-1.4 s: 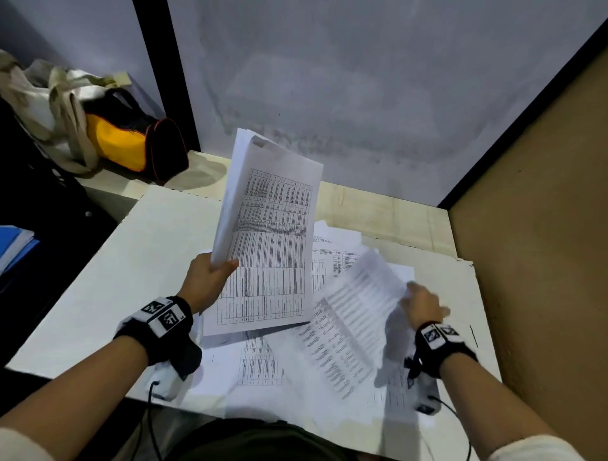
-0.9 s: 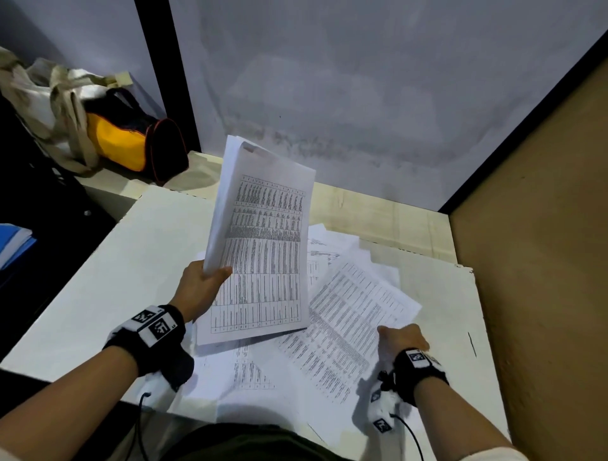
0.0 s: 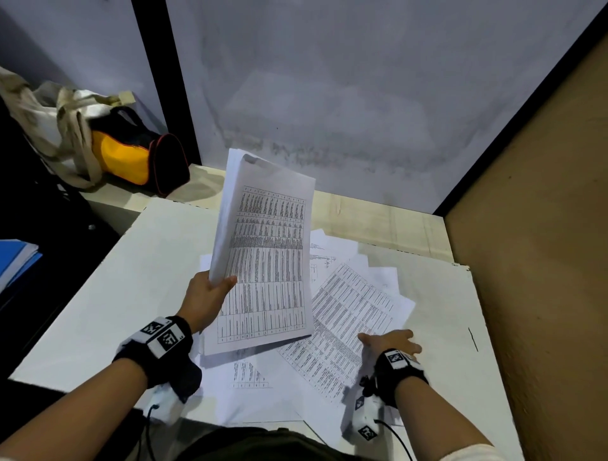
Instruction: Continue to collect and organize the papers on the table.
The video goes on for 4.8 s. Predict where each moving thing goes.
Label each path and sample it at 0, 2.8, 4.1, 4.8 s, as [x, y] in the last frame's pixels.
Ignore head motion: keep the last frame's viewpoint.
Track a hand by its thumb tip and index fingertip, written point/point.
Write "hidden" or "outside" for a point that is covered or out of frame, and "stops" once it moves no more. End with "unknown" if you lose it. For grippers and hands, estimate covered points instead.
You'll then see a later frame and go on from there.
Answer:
thick stack of printed papers: [263, 255] [235, 304] [315, 222] [310, 215]
bunch of loose printed sheets: [342, 335] [333, 272] hidden hidden
left hand: [234, 275]/[222, 292] [267, 254]/[271, 243] [280, 213]/[266, 195] [256, 175]/[261, 172]
right hand: [361, 334]/[405, 341] [385, 274]/[378, 246] [359, 219]/[361, 212] [358, 205]/[350, 222]

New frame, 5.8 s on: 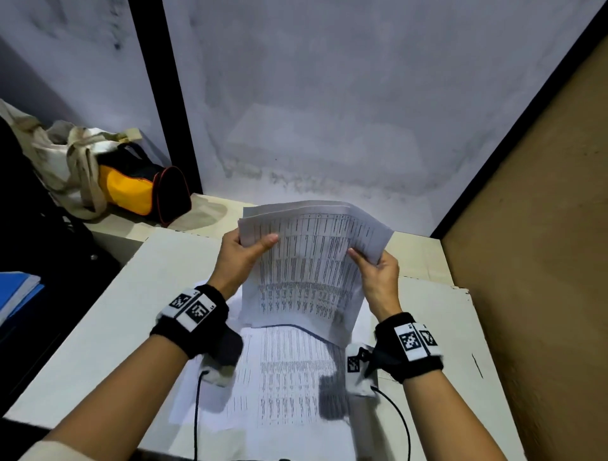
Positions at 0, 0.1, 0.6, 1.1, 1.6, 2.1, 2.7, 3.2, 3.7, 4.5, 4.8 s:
thick stack of printed papers: [306, 268] [308, 267] [309, 275] [309, 278] [309, 274] [310, 261] [248, 282] [214, 285] [222, 285] [235, 282] [246, 281]
bunch of loose printed sheets: [296, 378] [296, 378] [296, 378] [296, 378] [296, 378] [296, 378] [309, 361] [320, 347] [354, 346] [408, 320] [430, 254]
left hand: [280, 237]/[274, 232] [285, 250]/[277, 245] [282, 223]/[284, 220] [277, 218]/[283, 218] [289, 262]/[281, 249] [276, 283]/[269, 291] [217, 294]/[207, 307] [183, 296]/[174, 309] [192, 293]/[189, 302] [205, 290]/[200, 300] [219, 284]/[220, 290]
right hand: [348, 250]/[352, 241] [346, 250]/[350, 248] [365, 231]/[356, 245] [370, 232]/[358, 241] [335, 268]/[337, 263] [347, 254]/[343, 250] [321, 357]/[357, 345] [360, 343]/[367, 331] [401, 331]/[399, 319] [463, 284]/[460, 285] [512, 249]/[510, 251]

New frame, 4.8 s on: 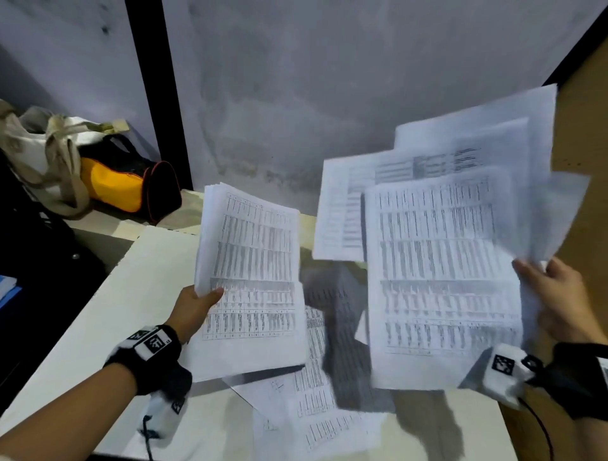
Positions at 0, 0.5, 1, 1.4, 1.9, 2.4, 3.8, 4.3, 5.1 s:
thick stack of printed papers: [251, 283] [307, 306] [315, 273] [316, 274] [308, 272] [312, 264] [317, 275] [315, 271] [259, 273]
bunch of loose printed sheets: [445, 261] [323, 272] hidden hidden hidden hidden hidden hidden hidden
bunch of loose printed sheets: [328, 366] [328, 366] [328, 366] [328, 366] [328, 366] [328, 366] [328, 366] [328, 366] [326, 345]
left hand: [224, 286]/[224, 293] [267, 278]/[282, 281] [302, 259]/[286, 264] [291, 257]/[282, 264] [285, 254]/[278, 266] [285, 259]/[277, 251] [284, 214]/[287, 213] [280, 268]/[278, 256] [232, 280]/[221, 293]
right hand: [514, 256]/[514, 258] [364, 286]/[365, 272] [346, 275]/[355, 265] [355, 280]/[360, 263] [416, 247]/[426, 249] [345, 285]/[376, 247] [387, 233]/[379, 239] [340, 287]/[343, 277] [356, 320]/[375, 318]

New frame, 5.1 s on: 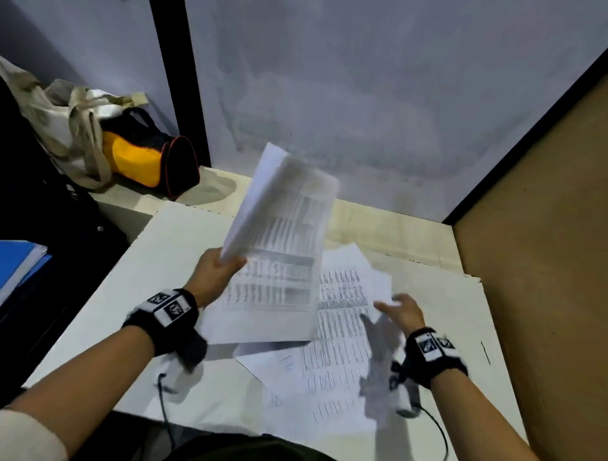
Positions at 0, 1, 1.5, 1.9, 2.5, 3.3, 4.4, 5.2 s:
thick stack of printed papers: [273, 252] [213, 272] [207, 267] [200, 261] [200, 259] [193, 257] [306, 228] [302, 257]
bunch of loose printed sheets: [337, 328] [324, 320] [333, 318] [318, 313] [315, 315] [372, 294] [305, 213] hidden
left hand: [245, 258]/[234, 269] [182, 279]/[177, 289] [179, 274]/[180, 274] [171, 270]/[172, 272] [170, 269]/[171, 267] [162, 267]/[163, 263] [255, 240]/[250, 226] [266, 246]/[262, 234]
right hand: [370, 304]/[390, 303] [359, 344]/[369, 336] [367, 351]/[373, 353] [349, 349]/[357, 349] [325, 345]/[356, 344] [404, 321]/[411, 312] [342, 264]/[350, 263] [404, 234]/[399, 228]

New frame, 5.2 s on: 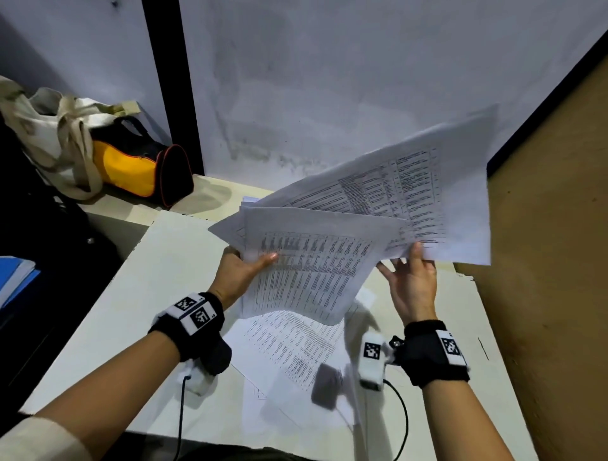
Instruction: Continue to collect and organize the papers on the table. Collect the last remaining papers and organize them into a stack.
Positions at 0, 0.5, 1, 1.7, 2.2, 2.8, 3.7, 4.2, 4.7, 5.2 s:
thick stack of printed papers: [312, 263] [318, 263] [314, 260] [306, 255] [313, 251] [311, 251] [322, 254] [313, 257] [312, 254] [321, 235]
left hand: [274, 254]/[270, 241] [275, 252]/[272, 243] [281, 245]/[270, 244] [281, 255]/[254, 232] [289, 228]/[246, 205] [275, 246]/[253, 223] [281, 190]/[271, 180] [283, 253]/[271, 231] [269, 238]/[262, 220] [289, 240]/[278, 243]
right hand: [413, 237]/[405, 232] [477, 217]/[466, 206] [387, 231]/[383, 219] [338, 248]/[346, 231] [348, 241]/[354, 221] [364, 228]/[369, 219] [376, 200]/[378, 206] [343, 264]/[342, 254] [337, 257]/[338, 251] [361, 227]/[361, 227]

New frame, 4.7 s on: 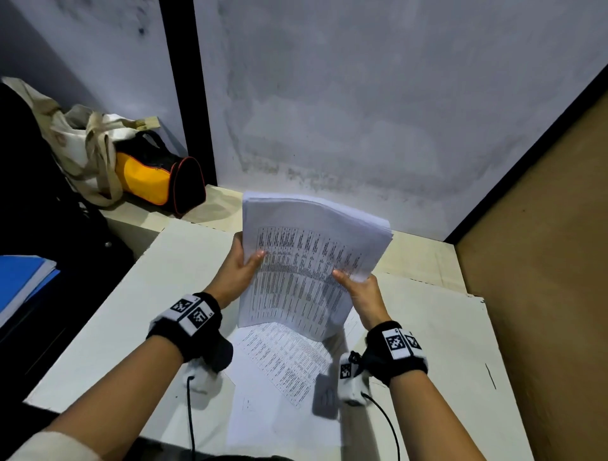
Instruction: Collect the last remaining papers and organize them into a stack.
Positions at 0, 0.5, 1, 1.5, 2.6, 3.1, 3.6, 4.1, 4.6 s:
thick stack of printed papers: [304, 266] [312, 248] [213, 255] [201, 265] [311, 283] [323, 266] [319, 253] [313, 265] [318, 262]
bunch of loose printed sheets: [285, 371] [285, 371] [302, 342] [301, 346] [326, 276] hidden hidden hidden hidden
left hand: [262, 249]/[258, 230] [278, 252]/[271, 254] [183, 256]/[178, 263] [173, 262]/[164, 272] [278, 250]/[272, 266] [289, 260]/[295, 255] [274, 251]/[273, 239] [276, 274]/[271, 262] [276, 277]/[271, 253]
right hand: [328, 270]/[331, 264] [352, 241]/[354, 242] [312, 352]/[358, 366] [310, 355]/[344, 345] [366, 302]/[365, 277] [354, 291]/[360, 277] [351, 267]/[354, 264] [338, 285]/[348, 268] [353, 263]/[360, 248]

